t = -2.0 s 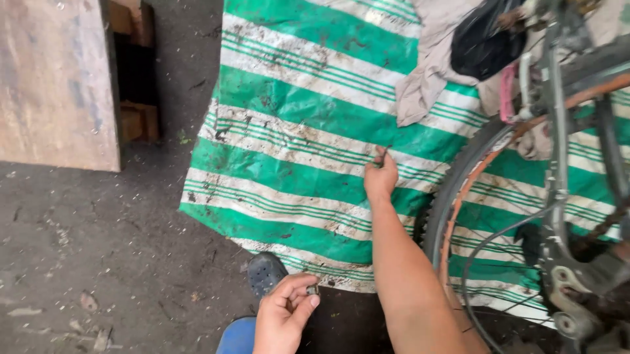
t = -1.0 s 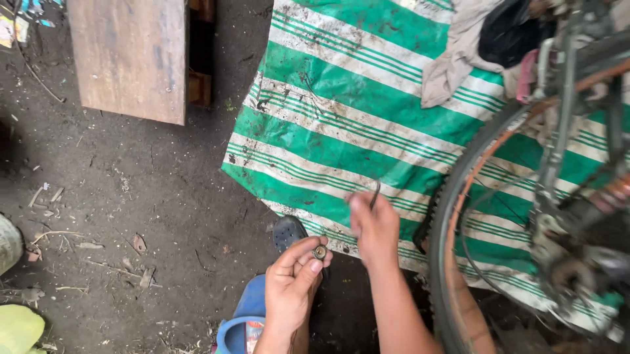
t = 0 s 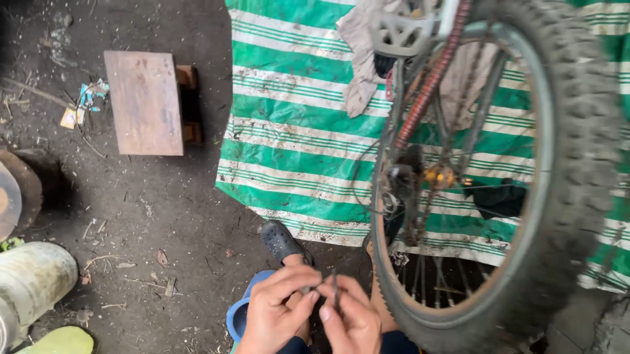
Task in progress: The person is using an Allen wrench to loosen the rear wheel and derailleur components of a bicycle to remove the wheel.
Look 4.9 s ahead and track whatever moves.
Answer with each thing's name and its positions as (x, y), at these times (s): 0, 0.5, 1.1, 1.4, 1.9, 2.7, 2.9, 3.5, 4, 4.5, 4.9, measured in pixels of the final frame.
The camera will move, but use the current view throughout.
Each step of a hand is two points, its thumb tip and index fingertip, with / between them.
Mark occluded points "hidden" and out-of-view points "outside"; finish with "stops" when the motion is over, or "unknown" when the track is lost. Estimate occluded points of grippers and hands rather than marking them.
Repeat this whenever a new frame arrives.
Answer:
black Allen wrench: (335, 289) (406, 228) (460, 181) (456, 181) (459, 179) (490, 186) (506, 189) (590, 200) outside outside outside
small black skewer nut: (311, 290) hidden hidden hidden hidden hidden hidden (403, 269) outside outside outside
quick-release skewer with gold lever: hidden hidden (453, 187) (451, 188) (455, 189) (461, 195) (471, 195) (521, 204) outside outside outside
left hand: (315, 292)/(318, 283) (321, 250)/(321, 238) (383, 288)/(376, 270) (379, 299)/(374, 287) (406, 299)/(398, 283) (395, 299)/(386, 285) (398, 294)/(388, 277) (408, 278)/(398, 258) outside outside outside
right hand: (324, 307)/(318, 289) (485, 275)/(543, 343) (449, 194)/(444, 184) (448, 196)/(444, 184) (449, 194)/(448, 184) (479, 200)/(477, 198) (492, 201)/(490, 198) (571, 217)/(564, 211) outside outside outside

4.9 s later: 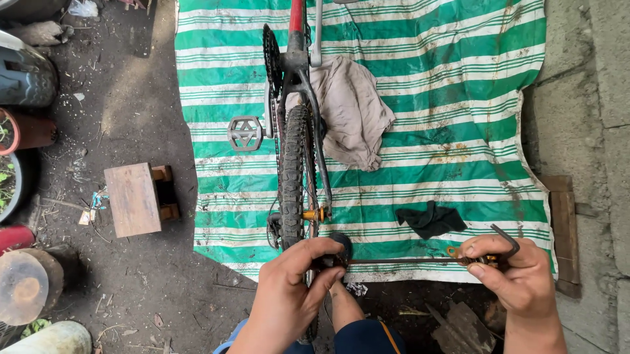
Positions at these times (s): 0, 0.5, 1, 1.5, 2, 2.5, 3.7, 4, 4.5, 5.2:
black Allen wrench: (509, 242) (512, 241) (517, 256) (513, 269) (502, 264) (483, 244) (463, 215) (458, 216) (453, 219) (445, 266)
small black skewer nut: (332, 262) (332, 262) (325, 261) (322, 257) (320, 254) (311, 255) (304, 231) (303, 233) (303, 233) (327, 260)
quick-release skewer with gold lever: (418, 261) (420, 262) (418, 266) (415, 271) (410, 266) (398, 261) (379, 233) (376, 234) (375, 235) (382, 272)
left hand: (341, 268)/(339, 248) (337, 276)/(331, 252) (329, 273)/(320, 255) (328, 271)/(320, 253) (319, 264)/(322, 251) (314, 266)/(309, 249) (299, 240)/(303, 223) (301, 246)/(301, 238) (300, 236)/(305, 224) (328, 255)/(327, 257)
right hand: (475, 264)/(471, 250) (477, 266)/(474, 253) (479, 274)/(477, 264) (477, 287)/(475, 269) (471, 282)/(469, 265) (461, 270)/(449, 255) (443, 239)/(431, 224) (439, 242)/(427, 226) (435, 242)/(422, 226) (431, 282)/(419, 269)

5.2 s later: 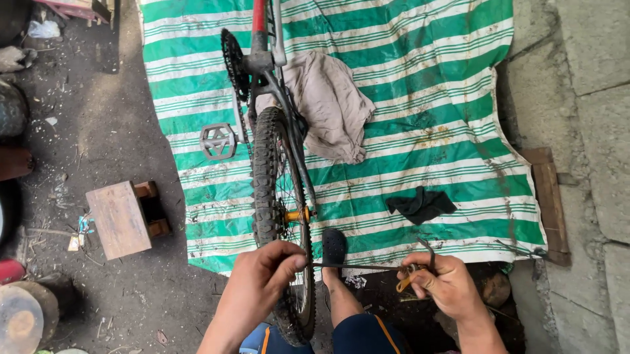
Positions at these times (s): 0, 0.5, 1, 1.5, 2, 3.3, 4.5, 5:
black Allen wrench: (430, 253) (440, 276) (430, 323) outside outside hidden outside outside
small black skewer nut: (305, 264) (315, 272) (289, 327) outside outside outside hidden hidden
quick-release skewer with gold lever: (366, 267) (373, 282) (354, 337) outside outside outside outside outside
left hand: (304, 259)/(306, 260) (319, 287)/(320, 262) (286, 330)/(296, 310) outside/(311, 337) outside outside outside outside
right hand: (418, 270)/(406, 259) (424, 293)/(412, 278) (413, 338)/(402, 319) outside outside outside outside outside

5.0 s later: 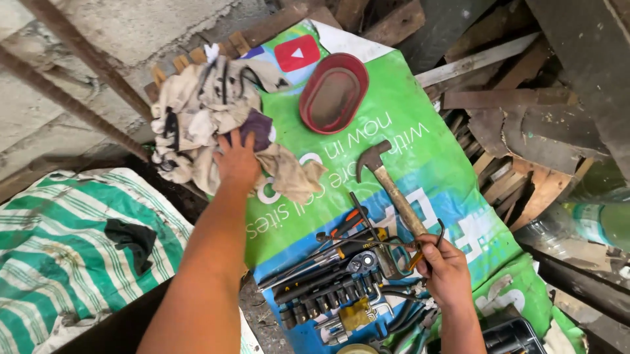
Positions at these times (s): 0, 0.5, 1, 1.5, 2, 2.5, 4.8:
black Allen wrench: (441, 232) (431, 223) (350, 231) (326, 227) (342, 262) (367, 266) outside
quick-release skewer with gold lever: (379, 243) (372, 229) (309, 214) (300, 210) (305, 221) stops
pile of white and purple rags: (212, 118) (204, 101) stops
small beige rag: (292, 175) (285, 136) (289, 136) (277, 116) (262, 123) (281, 122) hidden
red oval container: (334, 93) (334, 93) (334, 93) (334, 93) (293, 68) (288, 56) hidden
left hand: (252, 164)/(251, 134) (273, 122)/(239, 98) (267, 162)/(275, 146) (297, 122)/(280, 117) (305, 104)/(307, 103) (290, 154)/(290, 146) unknown
right hand: (426, 245)/(418, 239) (417, 234)/(411, 230) (332, 236)/(330, 237) (313, 227)/(312, 223) (328, 265)/(324, 265) (352, 268)/(352, 261) outside

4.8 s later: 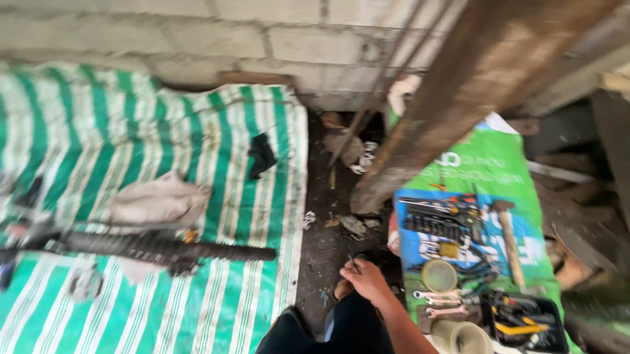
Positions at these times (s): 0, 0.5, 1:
black Allen wrench: (353, 264) (309, 222) (257, 198)
right hand: (342, 270)/(346, 270) (304, 234)/(308, 233) (263, 202)/(264, 209)

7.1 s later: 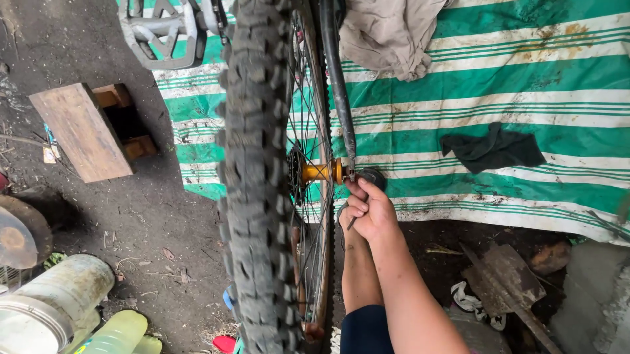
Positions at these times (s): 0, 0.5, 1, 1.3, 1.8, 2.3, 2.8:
black Allen wrench: (352, 222) (373, 211) (380, 210) (346, 224) hidden hidden hidden
rear bicycle wheel with gold hub: hidden hidden hidden (265, 175) (301, 176) (335, 174) (365, 164)
right hand: (359, 181)/(356, 179) (364, 190)/(361, 188) (369, 199)/(364, 198) (341, 230)/(330, 217) (339, 254)/(326, 248) (350, 246)/(339, 253) (380, 180)/(373, 171)

